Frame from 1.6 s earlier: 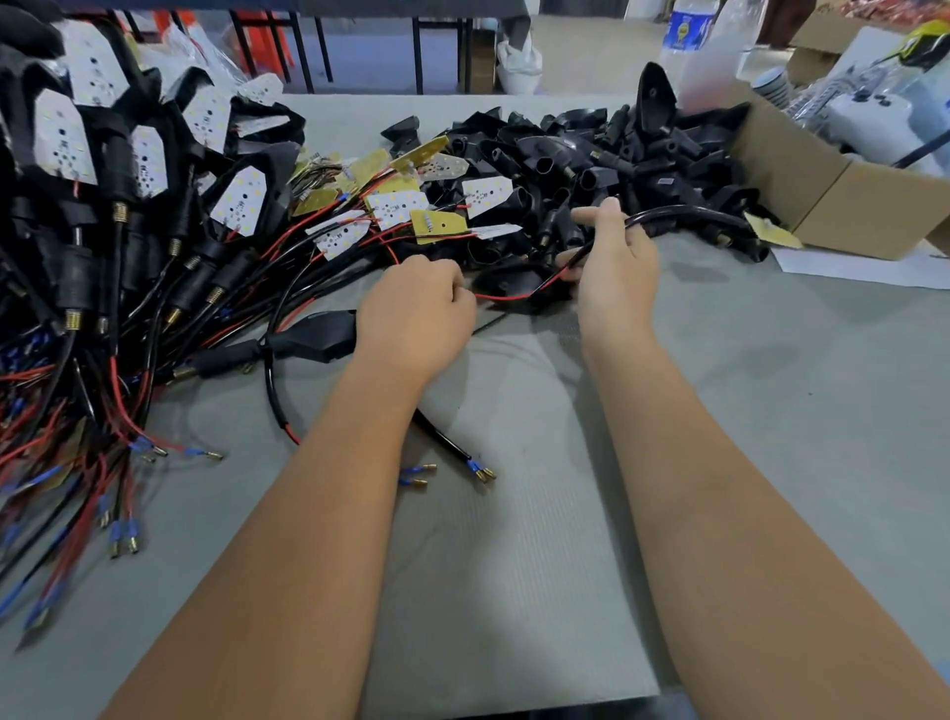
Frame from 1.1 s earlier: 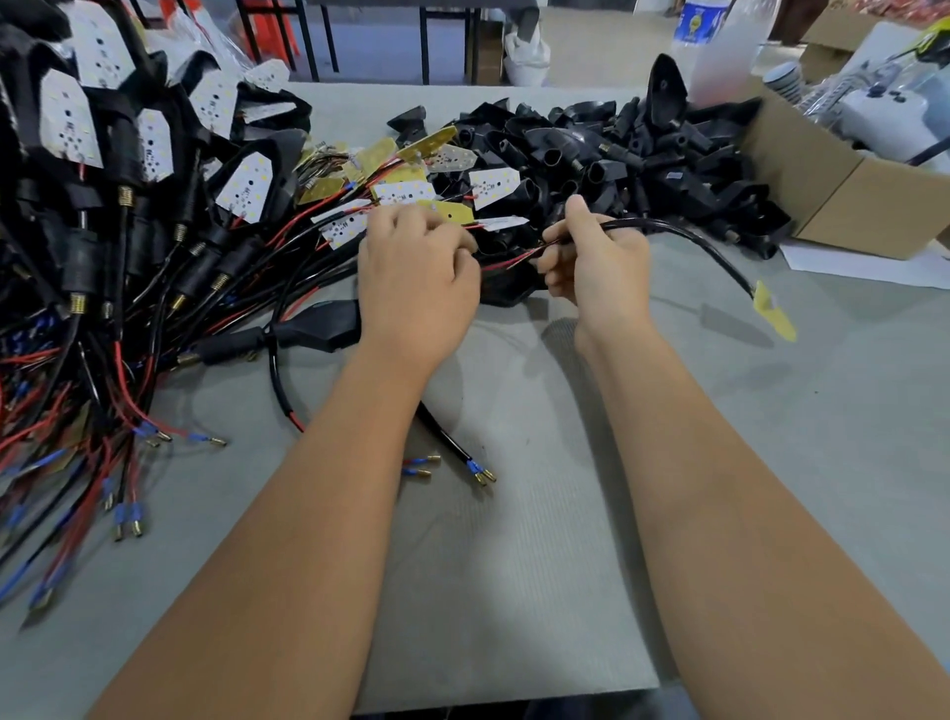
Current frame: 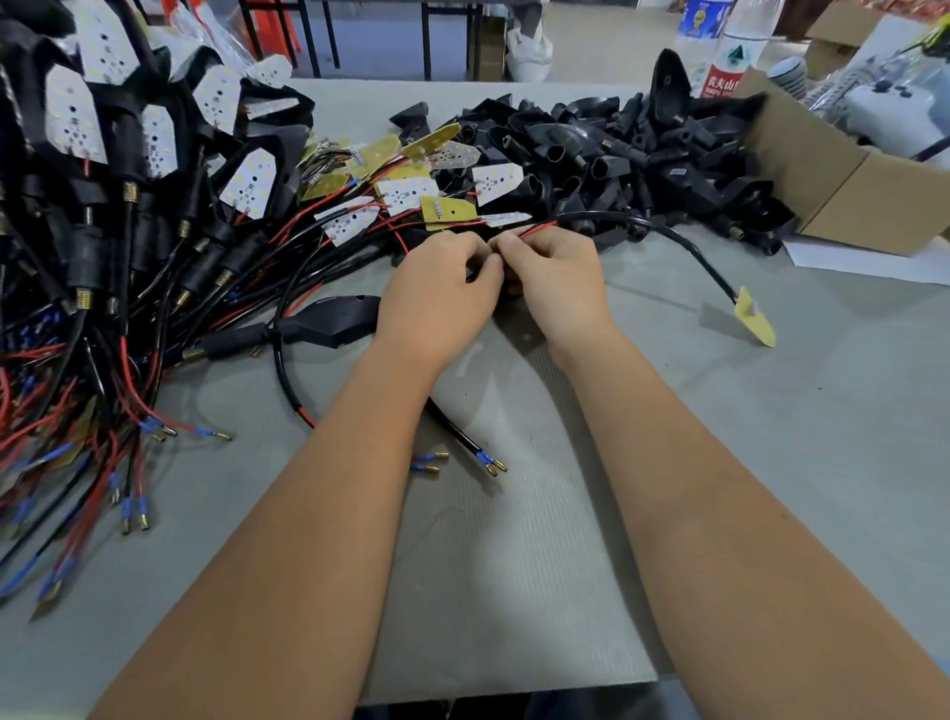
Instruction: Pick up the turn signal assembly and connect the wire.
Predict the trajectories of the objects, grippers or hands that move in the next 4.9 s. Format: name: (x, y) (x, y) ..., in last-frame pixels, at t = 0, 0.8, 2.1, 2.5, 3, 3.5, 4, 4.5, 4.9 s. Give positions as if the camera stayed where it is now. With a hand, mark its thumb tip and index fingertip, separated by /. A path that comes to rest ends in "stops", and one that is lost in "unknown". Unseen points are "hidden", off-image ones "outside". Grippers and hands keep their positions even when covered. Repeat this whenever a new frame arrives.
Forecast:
LED board with black cable: (754, 318) (782, 312) (778, 319) (776, 312) (767, 320) (766, 340) (714, 312) (745, 135) (689, 233)
black turn signal housing: (505, 279) (505, 279) (495, 272) (492, 257) (479, 255) (484, 236) (492, 220) (498, 232) (497, 234)
left hand: (494, 249)/(500, 272) (479, 247)/(483, 275) (510, 282)/(474, 260) (495, 287)/(482, 238) (492, 263)/(474, 219) (457, 210)/(494, 202) (419, 206)/(453, 209) (445, 208)/(483, 219) (436, 211)/(472, 224)
right hand: (506, 242)/(502, 270) (591, 225)/(577, 225) (538, 233)/(541, 221) (536, 230)/(540, 226) (500, 243)/(507, 241) (491, 235)/(491, 235) (534, 217)/(537, 237) (532, 212)/(543, 245) (529, 218)/(529, 230)

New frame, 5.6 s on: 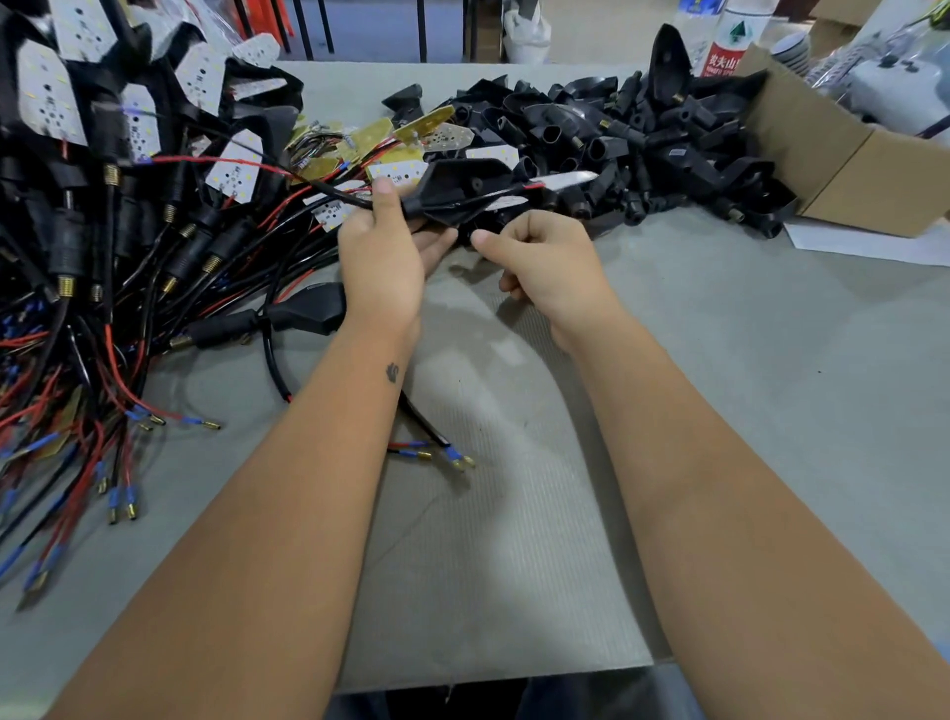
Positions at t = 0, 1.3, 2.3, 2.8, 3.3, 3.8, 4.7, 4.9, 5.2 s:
LED board with black cable: (561, 181) (502, 231) (486, 244) (504, 351) (516, 345) (555, 383) (563, 371) (560, 370) (561, 392)
black turn signal housing: (460, 192) (489, 223) (483, 256) (500, 357) (513, 350) (555, 383) (563, 373) (557, 362) (539, 372)
left hand: (377, 186)/(427, 196) (429, 196)/(457, 212) (416, 189)/(450, 211) (519, 260)/(530, 291) (508, 210)/(511, 246) (360, 183)/(368, 150) (317, 190)/(351, 181) (332, 180)/(357, 154) (422, 182)/(444, 173)
right hand: (477, 236)/(501, 253) (521, 203)/(526, 240) (455, 259)/(502, 259) (498, 219)/(481, 245) (535, 183)/(513, 229) (475, 245)/(470, 290) (468, 262)/(477, 302) (500, 237)/(491, 267) (530, 247)/(513, 218)

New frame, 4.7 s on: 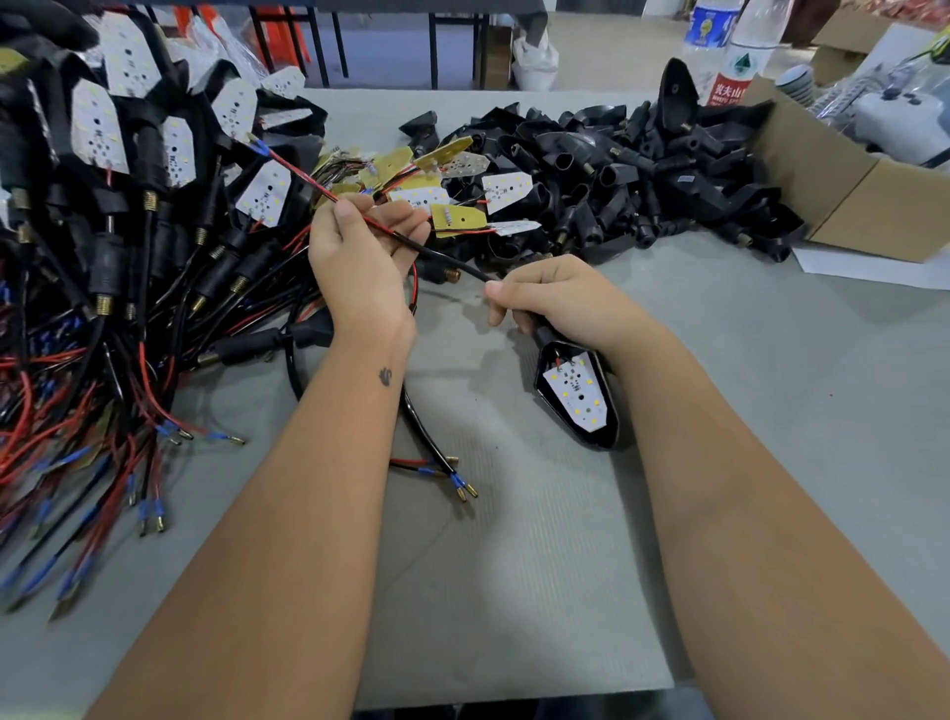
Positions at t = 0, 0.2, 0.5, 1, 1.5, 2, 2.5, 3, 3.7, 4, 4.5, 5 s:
LED board with black cable: (576, 392) (573, 390) (575, 412) (569, 427) (578, 438) (558, 468) (541, 482) (525, 507) (526, 514) (519, 519) (480, 514) (472, 510)
black turn signal housing: (576, 393) (570, 383) (552, 392) (541, 405) (544, 415) (538, 436) (531, 446) (519, 464) (520, 468) (518, 472) (502, 463) (498, 461)
black stalk with brass thread: hidden hidden (519, 266) (530, 280) (562, 236) (573, 226) (527, 239) (515, 246) (498, 255) (508, 260) (533, 249) (537, 245)
left hand: (341, 216)/(374, 207) (356, 206)/(380, 182) (442, 209)/(462, 200) (483, 251)/(501, 247) (491, 243)/(492, 260) (502, 242)/(510, 251) (475, 245)/(492, 241) (483, 235)/(506, 255) (446, 239)/(470, 237) (405, 211)/(420, 199) (438, 250)/(441, 212) (462, 241)/(477, 222)
right hand: (484, 285)/(492, 324) (515, 261)/(506, 290) (543, 270)/(526, 242) (536, 281)/(538, 268) (541, 245)/(547, 237) (577, 212)/(567, 223) (510, 239)/(526, 250) (543, 224)/(525, 224) (524, 242)/(531, 236) (544, 243)/(542, 240) (566, 246)/(566, 242) (567, 244)/(570, 242)

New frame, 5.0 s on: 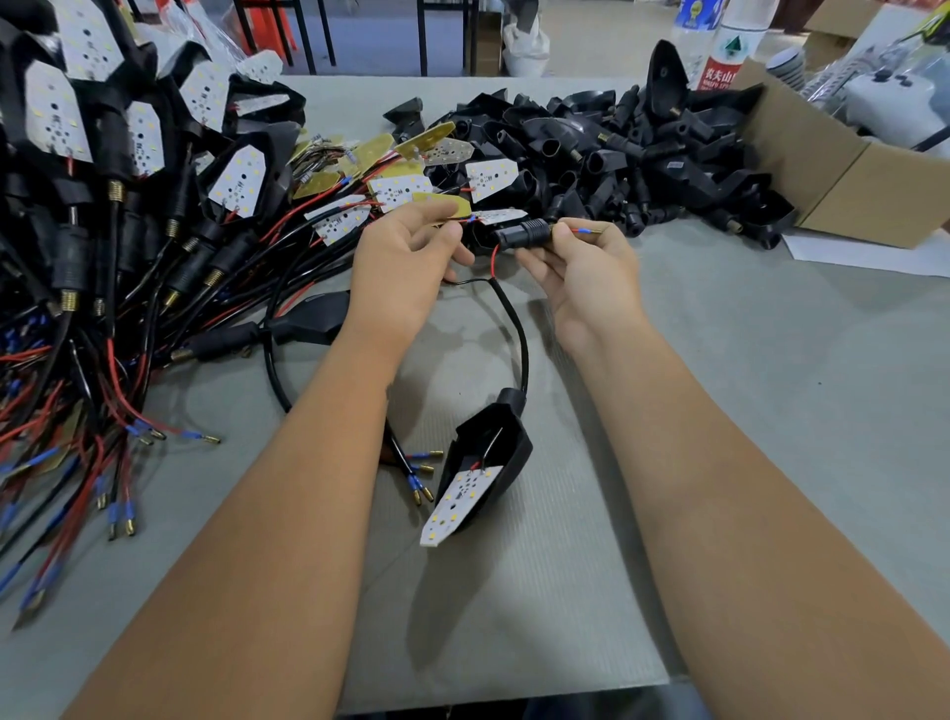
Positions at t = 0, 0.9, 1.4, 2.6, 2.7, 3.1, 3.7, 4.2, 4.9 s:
left hand: (446, 230)/(462, 210) (462, 241)/(481, 237) (451, 236)/(469, 236) (474, 237)/(478, 250) (474, 237)/(479, 252) (474, 241)/(480, 251) (474, 230)/(483, 240) (464, 229)/(481, 250) (458, 239)/(468, 247)
right hand: (554, 232)/(557, 230) (560, 234)/(565, 230) (551, 227)/(553, 225) (522, 232)/(551, 223) (521, 233)/(550, 226) (522, 235)/(550, 226) (518, 233)/(548, 225) (521, 232)/(550, 223) (524, 221)/(519, 219)

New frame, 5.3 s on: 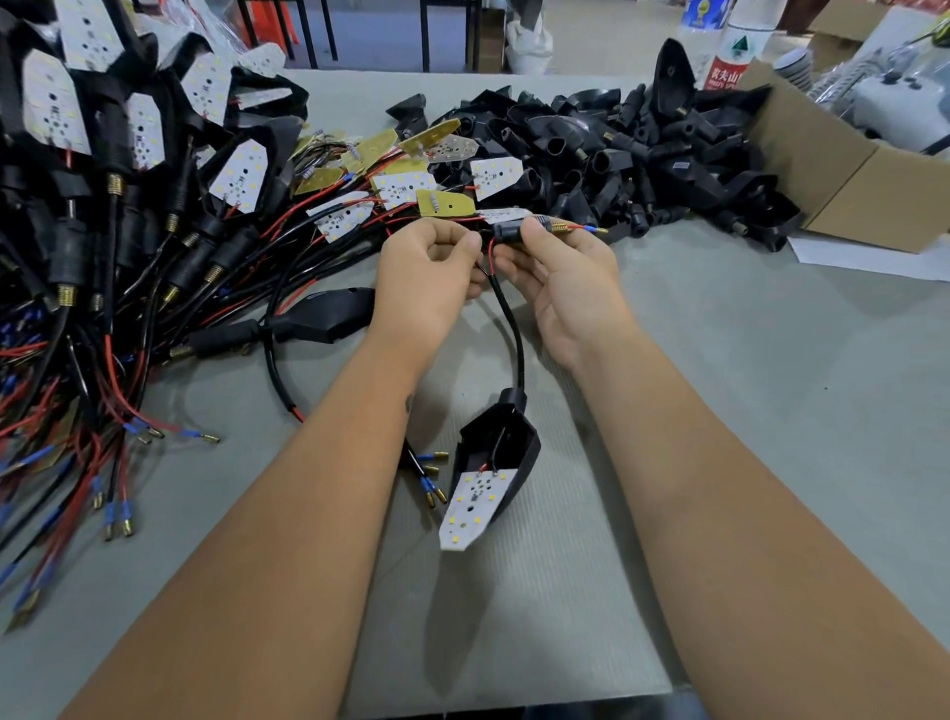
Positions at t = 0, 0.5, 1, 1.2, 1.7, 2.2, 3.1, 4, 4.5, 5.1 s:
LED board with black cable: (475, 508) (483, 513) (495, 503) (497, 493) (493, 475) (487, 463) (485, 453) (510, 466) (447, 368) (440, 319)
black turn signal housing: (494, 457) (499, 464) (494, 481) (491, 482) (485, 470) (484, 468) (485, 462) (498, 466) (435, 375) (438, 333)
black stalk with brass thread: (512, 230) (550, 220) (539, 221) (560, 213) (539, 237) (532, 244) (521, 243) (520, 257) (506, 257) (495, 245)
left hand: (466, 237)/(474, 243) (516, 242)/(523, 248) (494, 243)/(510, 251) (489, 254)/(519, 258) (485, 248)/(504, 247) (489, 280)/(513, 264) (506, 236)/(518, 272) (513, 239)/(511, 298) (507, 246)/(493, 291) (491, 236)/(492, 283)
right hand: (521, 228)/(514, 229) (547, 207)/(553, 216) (537, 216)/(540, 205) (558, 214)/(573, 191) (578, 205)/(560, 202) (584, 205)/(569, 218) (555, 201)/(510, 218) (587, 203)/(561, 219) (629, 204)/(604, 196) (557, 206)/(551, 218)

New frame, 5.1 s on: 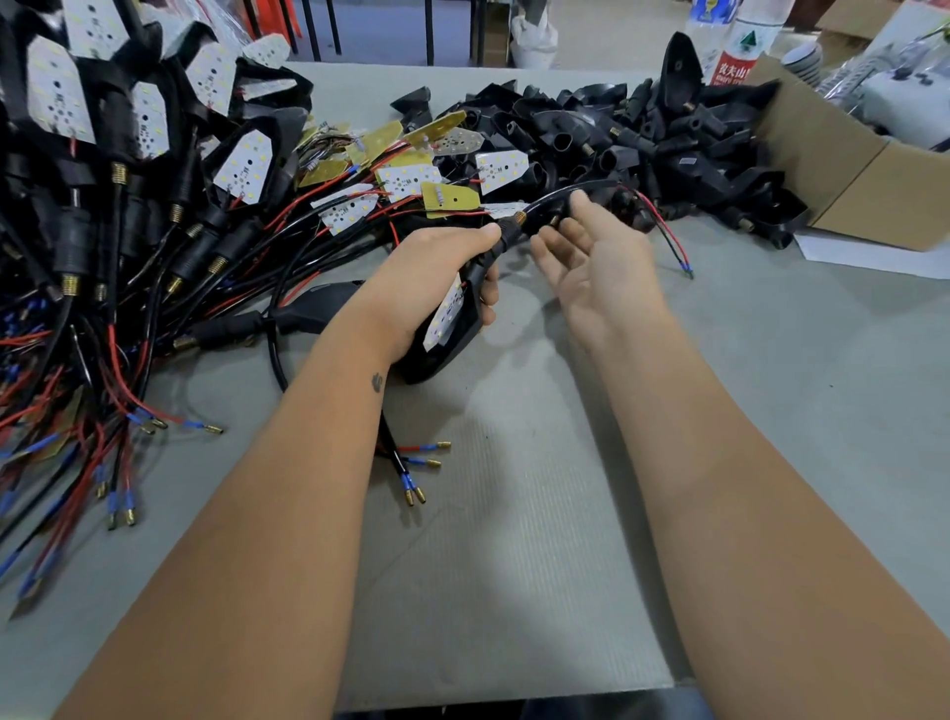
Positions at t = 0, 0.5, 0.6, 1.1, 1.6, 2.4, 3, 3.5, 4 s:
LED board with black cable: (444, 313) (453, 305) (454, 304) (508, 223) (491, 217) (435, 194) (169, 84) hidden hidden
black turn signal housing: (442, 327) (454, 320) (457, 318) (493, 238) (479, 218) (433, 193) (171, 81) hidden hidden
black stalk with brass thread: (500, 239) (504, 227) (508, 225) (584, 212) (585, 204) (540, 211) (271, 200) hidden hidden
left hand: (497, 229)/(497, 277) (393, 175)/(453, 226) (389, 172)/(448, 221) (494, 216)/(490, 238) (475, 205)/(450, 232) (424, 183)/(413, 176) (149, 55)/(138, 49) outside (312, 156)/(349, 152)
right hand: (563, 200)/(556, 212) (467, 250)/(474, 229) (465, 252)/(480, 227) (531, 214)/(556, 208) (534, 205)/(566, 192) (569, 195)/(563, 194) (298, 272)/(287, 268) outside (395, 268)/(382, 251)

